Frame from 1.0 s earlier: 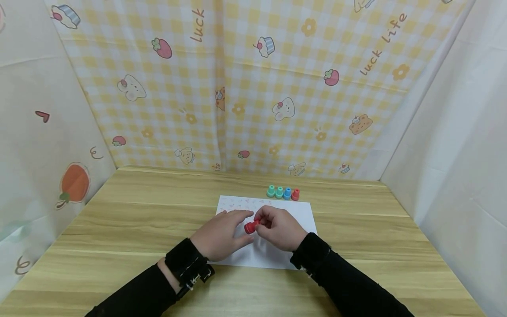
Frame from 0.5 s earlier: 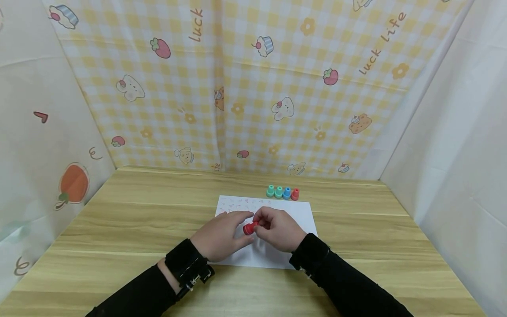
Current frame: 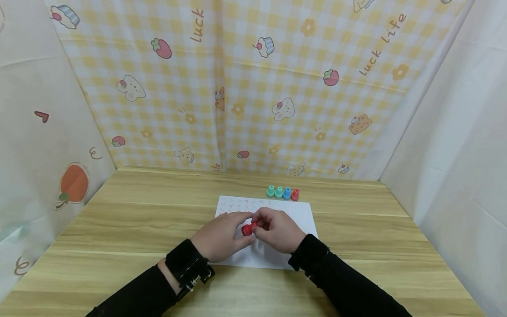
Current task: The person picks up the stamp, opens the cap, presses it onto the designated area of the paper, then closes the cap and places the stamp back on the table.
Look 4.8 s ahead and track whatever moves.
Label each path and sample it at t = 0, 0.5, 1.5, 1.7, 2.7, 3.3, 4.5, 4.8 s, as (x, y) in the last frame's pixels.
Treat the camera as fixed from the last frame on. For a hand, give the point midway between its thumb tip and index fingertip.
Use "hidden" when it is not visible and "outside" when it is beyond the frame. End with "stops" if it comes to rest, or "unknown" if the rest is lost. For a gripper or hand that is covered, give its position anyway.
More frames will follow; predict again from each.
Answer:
red stamp body: (252, 228) (250, 227) (248, 228) (248, 227) (251, 222) (252, 218) (272, 209) (272, 215)
red stamp cap: (245, 231) (243, 230) (242, 229) (242, 228) (245, 223) (246, 220) (233, 206) (233, 207)
left hand: (251, 228) (251, 230) (248, 231) (248, 232) (249, 229) (248, 224) (234, 211) (234, 212)
right hand: (250, 230) (247, 231) (245, 231) (245, 231) (247, 227) (247, 222) (266, 209) (267, 218)

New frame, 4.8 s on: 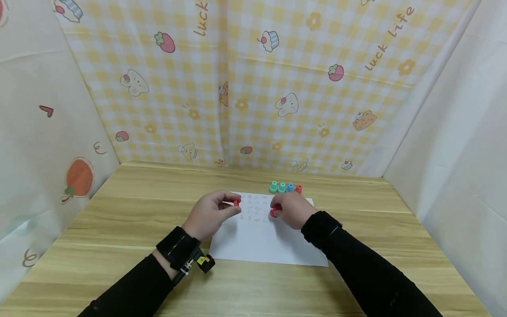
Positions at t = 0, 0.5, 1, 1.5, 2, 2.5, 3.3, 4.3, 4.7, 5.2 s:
red stamp body: (275, 211) (273, 217) (272, 217) (273, 217) (273, 205) (265, 214) (266, 216) (264, 219) stops
red stamp cap: (237, 203) (239, 204) (239, 205) (240, 207) (247, 208) (255, 213) (257, 215) (258, 219) stops
left hand: (237, 207) (239, 208) (240, 209) (240, 210) (247, 212) (254, 215) (256, 217) (257, 220) (257, 223) (257, 225)
right hand: (270, 214) (269, 219) (269, 220) (270, 216) (269, 209) (262, 217) (262, 221) (260, 223) stops

